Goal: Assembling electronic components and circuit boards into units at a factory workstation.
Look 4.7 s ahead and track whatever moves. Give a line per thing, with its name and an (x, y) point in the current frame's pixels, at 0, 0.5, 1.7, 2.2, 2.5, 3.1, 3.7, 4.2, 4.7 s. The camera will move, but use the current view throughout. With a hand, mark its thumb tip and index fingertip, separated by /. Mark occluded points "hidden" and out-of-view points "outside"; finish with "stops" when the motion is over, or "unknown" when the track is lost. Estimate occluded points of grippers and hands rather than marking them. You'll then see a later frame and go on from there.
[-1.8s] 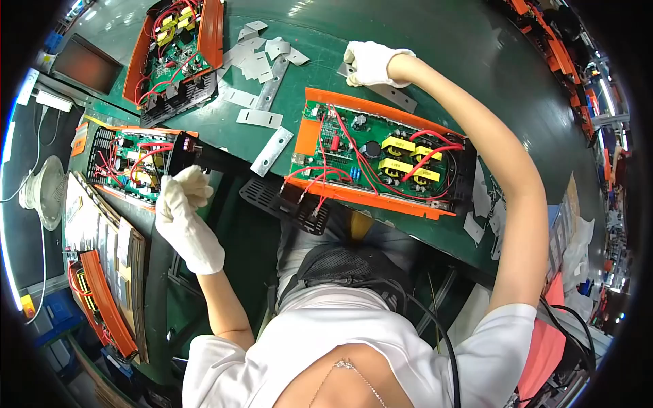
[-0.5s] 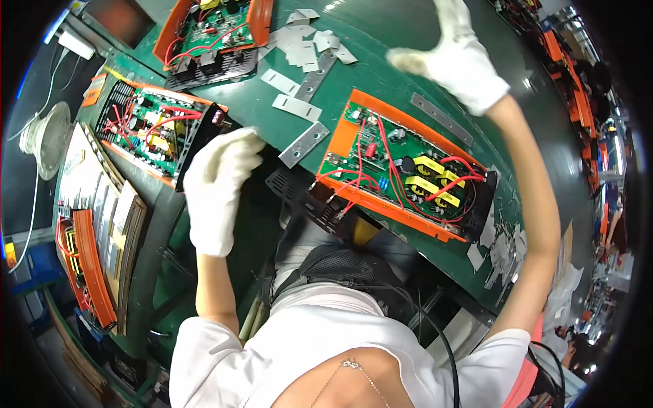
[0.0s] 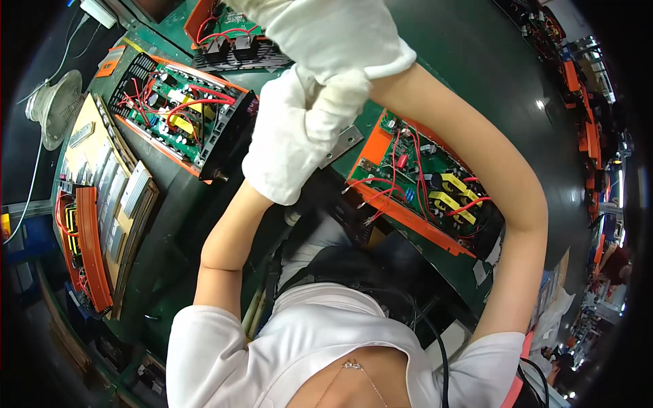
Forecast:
long gray insulating strip: hidden hidden (330, 28) (349, 7) (349, 14) (385, 2) (467, 129) (467, 129) (501, 104)
left hand: (360, 74)/(358, 88) (243, 60)/(269, 52) (121, 211)/(119, 153) (166, 153)/(162, 102) (197, 7)/outside (393, 47)/(388, 11) (464, 84)/(457, 78) (458, 111)/(451, 98) (492, 115)/(484, 114)
right hand: outside outside (334, 27)/(341, 23) outside (361, 2)/(352, 1) outside (522, 97)/(515, 69) (472, 127)/(466, 98) (504, 105)/(505, 94)

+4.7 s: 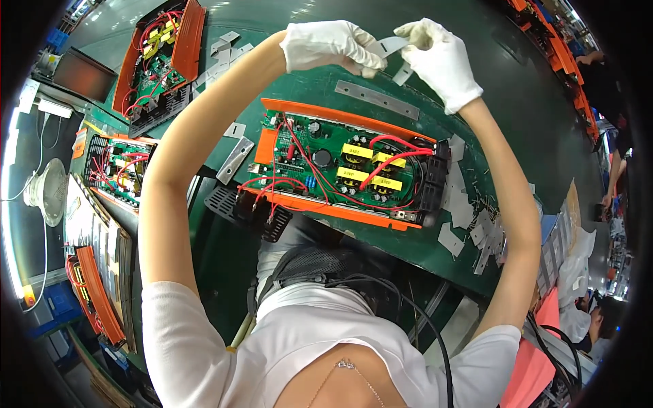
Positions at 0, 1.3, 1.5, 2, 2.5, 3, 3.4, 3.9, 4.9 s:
long metal bar with holes: (377, 99) (377, 99) (377, 99) (379, 101) (379, 100) (377, 99) (386, 98) (383, 98) (382, 85)
long gray insulating strip: (393, 46) (374, 95) (375, 95) (379, 99) (379, 100) (377, 98) (386, 98) (383, 97) (382, 85)
left hand: (383, 63)/(384, 66) (320, 85)/(331, 57) (345, 94)/(360, 71) (344, 96)/(352, 82) (343, 95)/(345, 87) (341, 96)/(353, 77) (352, 94)/(353, 89) (345, 93)/(350, 89) (337, 77)/(344, 70)
right hand: (405, 46)/(401, 33) (407, 119)/(406, 93) (408, 119)/(405, 94) (406, 120)/(411, 103) (406, 123)/(410, 106) (408, 115)/(406, 109) (421, 114)/(411, 100) (416, 107)/(411, 99) (428, 100)/(420, 94)

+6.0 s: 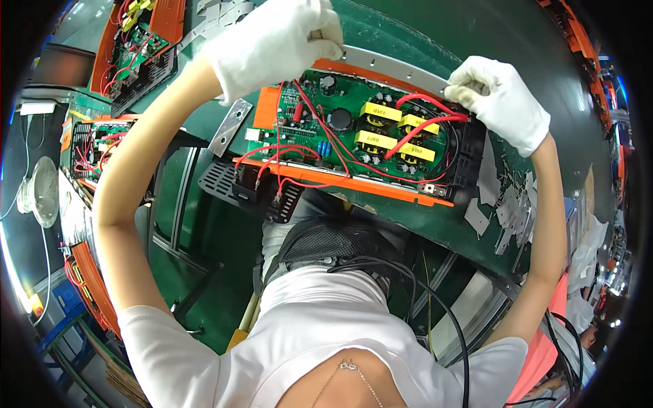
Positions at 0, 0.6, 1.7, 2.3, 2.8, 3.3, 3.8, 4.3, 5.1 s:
long metal bar with holes: (393, 67) (381, 76) (378, 79) (360, 77) stops
long gray insulating strip: (393, 67) (381, 75) (377, 76) hidden hidden hidden hidden hidden hidden
left hand: (331, 51)/(328, 45) (321, 62)/(314, 57) (328, 68)/(328, 58) (330, 69)/(335, 57) (317, 64)/(332, 56) (319, 63)/(326, 56) (320, 64)/(330, 54) (316, 65)/(331, 49) (320, 56)/(316, 46)
right hand: (458, 88)/(458, 88) (440, 94)/(453, 90) (444, 99)/(452, 92) (383, 81)/(387, 66) (389, 79)/(393, 68) (393, 82)/(394, 69) (391, 82)/(389, 64) (390, 82)/(390, 67) (387, 80)/(385, 64)

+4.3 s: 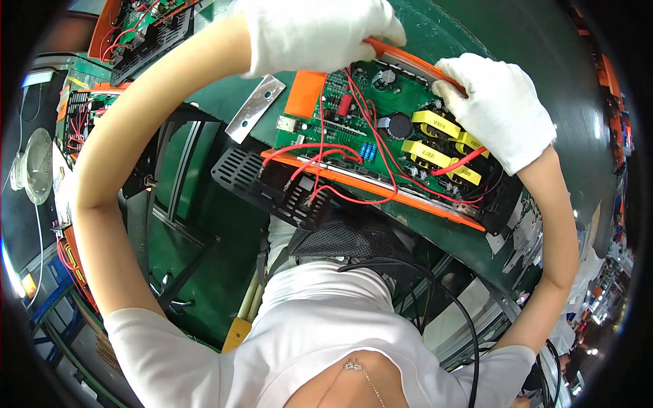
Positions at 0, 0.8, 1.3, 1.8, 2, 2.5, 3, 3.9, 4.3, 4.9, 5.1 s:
left hand: (371, 52)/(388, 36) (381, 44)/(379, 31) (375, 42)/(370, 35) (392, 19)/(384, 20) (350, 63)/(351, 52) (344, 78)/(378, 65) (378, 42)/(380, 34) (367, 50)/(368, 42) (353, 42)/(360, 29) (356, 45)/(359, 35) (352, 22)/(357, 14)
right hand: (444, 87)/(446, 71) (441, 84)/(441, 66) (441, 84)/(439, 63) (436, 80)/(440, 66) (435, 80)/(440, 66) (434, 77)/(435, 60) (434, 77)/(435, 63) (412, 71)/(414, 64) (405, 64)/(410, 60) (411, 68)/(415, 64) (422, 71)/(429, 65)

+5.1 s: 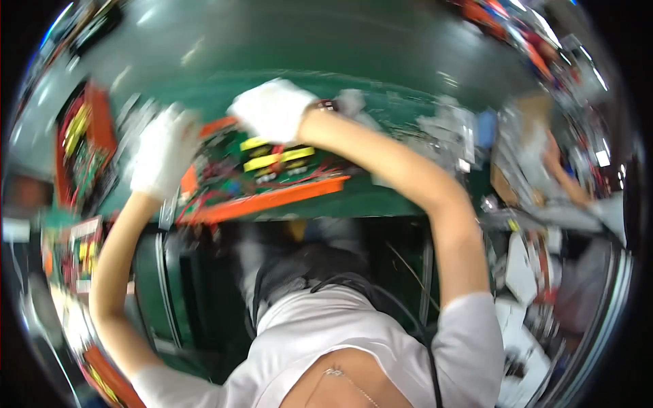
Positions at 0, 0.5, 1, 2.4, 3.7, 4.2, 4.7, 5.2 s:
long metal bar with holes: hidden hidden hidden (225, 107) (230, 110) (234, 109) stops
left hand: (192, 129)/(194, 122) (210, 130)/(217, 122) (213, 126)/(208, 123) (203, 96)/(210, 89) (213, 106)/(215, 100) (213, 111)/(219, 105) stops
right hand: (249, 126)/(253, 118) (250, 121)/(247, 111) (250, 121)/(248, 109) (248, 104)/(247, 95) (254, 104)/(248, 95) (254, 105)/(249, 96) (255, 105)/(258, 98) (257, 107)/(257, 100)

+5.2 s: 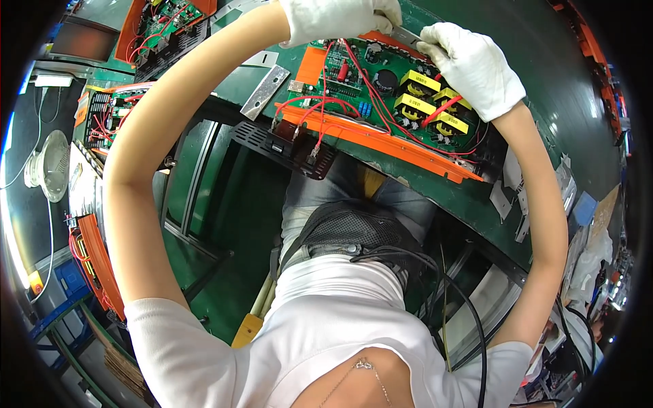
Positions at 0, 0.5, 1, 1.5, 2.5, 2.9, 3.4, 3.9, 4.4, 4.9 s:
orange inverter chassis with circuit board: (395, 100) (395, 100) (395, 100) (395, 100) (391, 109) (386, 112) (390, 76) (390, 73) (407, 63) (407, 63)
long metal bar with holes: (405, 38) (405, 39) (404, 45) (403, 48) (403, 51) (413, 46) hidden hidden hidden hidden
left hand: (384, 25)/(388, 22) (381, 25)/(388, 23) (376, 31)/(384, 26) (387, 139)/(391, 121) (422, 134)/(402, 125) (416, 137)/(385, 120) (362, 30)/(374, 32) (393, 35)/(390, 30) (357, 67)/(375, 48) (449, 4)/outside
right hand: (425, 48)/(429, 40) (428, 49)/(429, 41) (428, 49)/(425, 38) (421, 53)/(427, 51) (421, 63)/(430, 62) (427, 64)/(437, 68) (431, 102)/(419, 113) (408, 88)/(385, 103) (486, 116)/(486, 101) (409, 162)/(405, 127)

